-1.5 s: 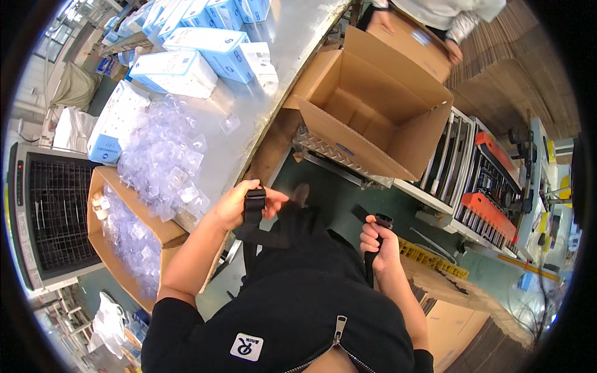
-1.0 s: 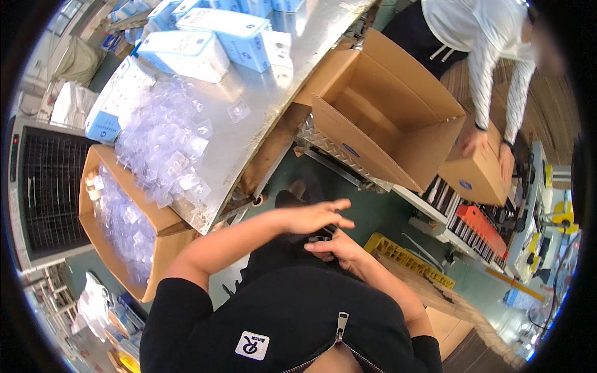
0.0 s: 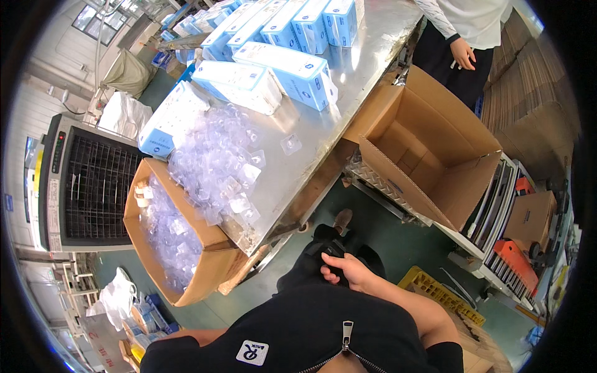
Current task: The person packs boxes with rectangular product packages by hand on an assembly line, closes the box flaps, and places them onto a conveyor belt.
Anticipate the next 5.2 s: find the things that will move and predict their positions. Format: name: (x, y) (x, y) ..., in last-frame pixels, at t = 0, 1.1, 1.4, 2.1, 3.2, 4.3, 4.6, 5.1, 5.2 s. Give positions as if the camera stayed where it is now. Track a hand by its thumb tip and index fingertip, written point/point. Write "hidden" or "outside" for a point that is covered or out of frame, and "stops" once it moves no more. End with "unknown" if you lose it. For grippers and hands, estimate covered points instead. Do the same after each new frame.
left hand: (265, 294)/(266, 286) (307, 241)/(312, 228) (310, 204)/(323, 217) (347, 251)/(351, 228) (336, 220)/(344, 226) (364, 238)/(375, 228) (386, 262)/(385, 260) (378, 249)/(382, 246) (378, 249)/(382, 246)
right hand: (322, 252)/(328, 266) (343, 239)/(339, 254) (407, 241)/(395, 236) (348, 256)/(360, 239) (341, 254)/(354, 234) (425, 217)/(404, 213) (402, 213)/(377, 214) (316, 350)/(323, 346) (315, 349)/(320, 344)

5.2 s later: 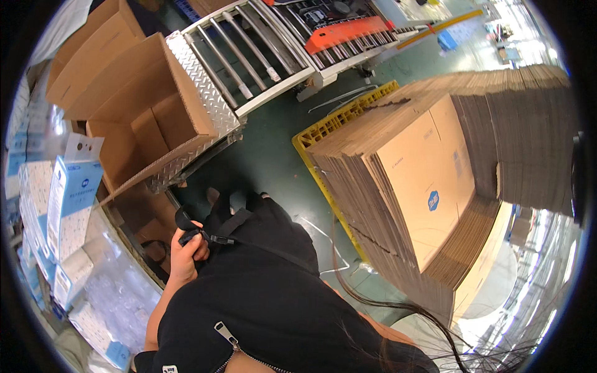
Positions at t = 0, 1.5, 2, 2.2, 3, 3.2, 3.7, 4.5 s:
left hand: (198, 233)/(200, 224) (212, 233)/(213, 223) (176, 227)/(178, 204) (162, 219)/(165, 197) (195, 222)/(198, 196) (227, 237)/(233, 224) (214, 223)/(220, 240) (216, 238)/(217, 243)
right hand: (315, 296)/(315, 286) (333, 259)/(325, 258) (373, 250)/(371, 249) (400, 242)/(393, 236) (337, 204)/(326, 214) (266, 219)/(258, 238) (242, 226)/(244, 222) (217, 248)/(210, 230)

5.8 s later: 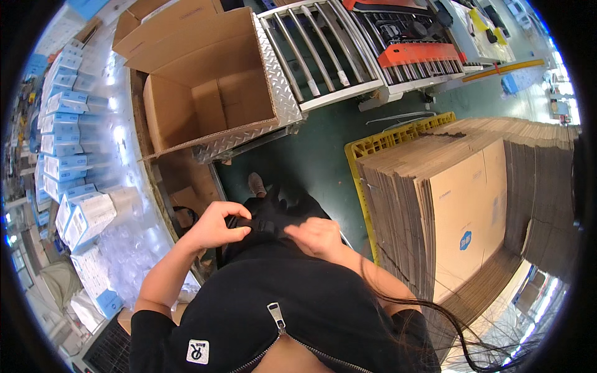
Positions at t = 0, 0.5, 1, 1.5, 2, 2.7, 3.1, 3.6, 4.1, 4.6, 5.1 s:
left hand: (248, 233)/(251, 220) (284, 238)/(276, 225) (281, 226)/(274, 226) (284, 232)/(282, 221) (288, 215)/(292, 206) (287, 241)/(285, 216) (282, 247)/(275, 223) (283, 244)/(274, 228) (276, 239)/(270, 224) (217, 176)/(221, 177) (198, 179)/(193, 174)
right hand: (294, 234)/(288, 229) (284, 216)/(283, 213) (291, 215)/(291, 211) (311, 214)/(306, 206) (316, 208)/(312, 199) (316, 227)/(308, 219) (310, 230)/(306, 224) (318, 236)/(311, 230) (300, 241)/(300, 225) (248, 216)/(248, 198) (225, 210)/(225, 193)

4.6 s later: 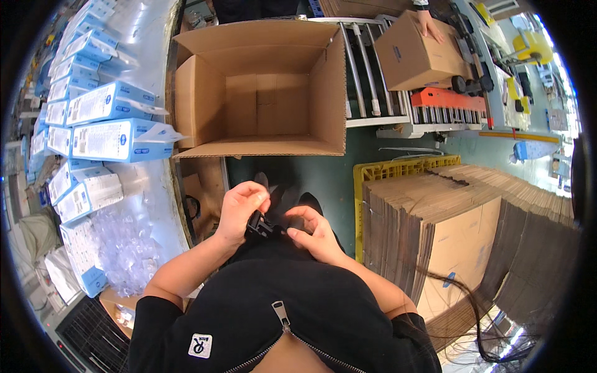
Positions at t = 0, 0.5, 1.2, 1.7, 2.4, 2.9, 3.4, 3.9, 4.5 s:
blue and white product package: (123, 141) (123, 141) (123, 141) (123, 141) (140, 146) (122, 144) (114, 109) outside (430, 31)
blue and white product package: hidden hidden hidden hidden hidden (24, 146) (24, 146) (66, 110) (272, 12)
left hand: (261, 191)/(264, 192) (237, 187)/(232, 181) (228, 210)/(232, 209) (217, 260)/(214, 256) (185, 158)/(161, 141) (107, 148)/(107, 147) (87, 189)/(79, 193) (103, 125)/(86, 105) (223, 94)/(217, 50)
right hand: (286, 236)/(286, 217) (264, 227)/(264, 207) (266, 233)/(268, 206) (359, 254)/(362, 248) (321, 125)/(305, 108) (162, 138)/(120, 139) (149, 108)/(114, 106) (350, 1)/(338, 2) (400, 31)/(371, 16)

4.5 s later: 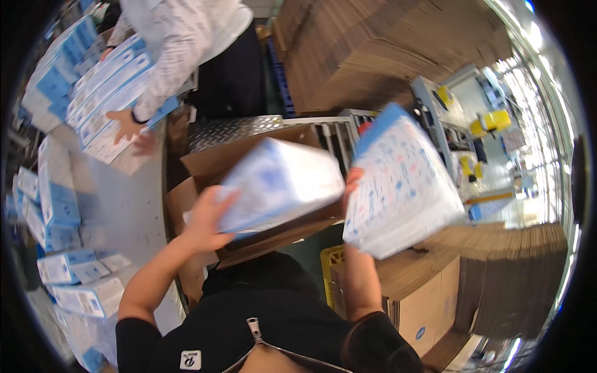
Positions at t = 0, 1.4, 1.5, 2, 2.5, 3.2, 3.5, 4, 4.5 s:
blue and white product package: (401, 185) (266, 212) (266, 212) (266, 212) hidden hidden hidden hidden hidden
blue and white product package: (280, 186) (255, 242) (255, 242) (255, 242) (255, 242) hidden hidden hidden hidden
blue and white product package: (58, 185) (108, 236) (114, 244) (376, 186) (249, 203) (257, 246) stops
blue and white product package: hidden (77, 235) (93, 235) (183, 170) (214, 183) (243, 195) stops
blue and white product package: hidden hidden hidden hidden hidden (55, 236) (55, 236) (55, 236) (75, 235)
small clear plastic hook: hidden hidden hidden hidden hidden (157, 311) (159, 297) (245, 214) hidden
left hand: (226, 234)/(220, 197) (78, 230)/(59, 220) (97, 242)/(75, 216) (149, 229)/(134, 181) (246, 225)/(245, 210) (167, 337)/(161, 335) (162, 326)/(158, 323) (171, 255)/(169, 247) (83, 234)/(63, 238)
right hand: (376, 182)/(354, 168) (149, 222)/(121, 225) (157, 229)/(125, 233) (384, 188)/(372, 174) (281, 210)/(265, 196) (164, 279)/(162, 278) (165, 300)/(162, 302) (236, 212)/(232, 214) (216, 217)/(217, 212)

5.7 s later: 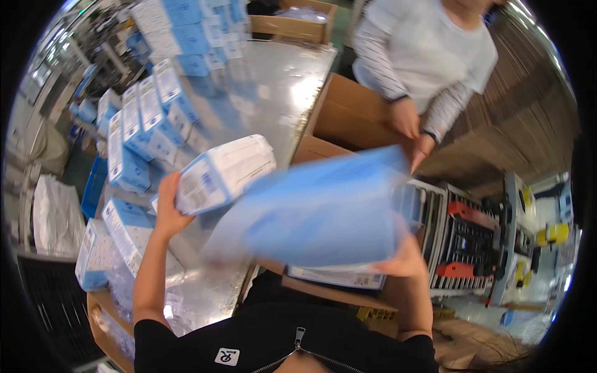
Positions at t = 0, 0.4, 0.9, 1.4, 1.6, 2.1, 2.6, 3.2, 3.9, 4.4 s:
open brown cardboard box: (336, 261) (336, 261) (336, 261) (353, 254) (341, 244) (373, 248) (384, 242) (485, 242) (490, 257) hidden
blue and white product package: (312, 210) (456, 259) (372, 221) (385, 228) (385, 228) hidden hidden hidden hidden hidden
blue and white product package: (224, 174) (348, 254) (350, 250) (350, 250) (350, 250) hidden hidden hidden hidden hidden
flattened brown cardboard box: outside outside outside outside outside outside outside outside outside (454, 259)
left hand: (193, 206)/(177, 171) (343, 260)/(363, 243) (302, 251)/(311, 241) (299, 234)/(294, 218) (276, 227)/(271, 219) (355, 229)/(366, 224) (334, 229)/(324, 217) (447, 218)/(441, 203) (405, 314)/(398, 315) (386, 211)/(400, 200)
right hand: (371, 265)/(377, 213) (458, 288)/(451, 264) (364, 251)/(365, 225) (403, 271)/(425, 259) (358, 278)/(370, 257) (381, 275)/(416, 259) (404, 240)/(413, 238) (452, 253)/(461, 248) (384, 349)/(393, 348) (411, 312)/(425, 305)

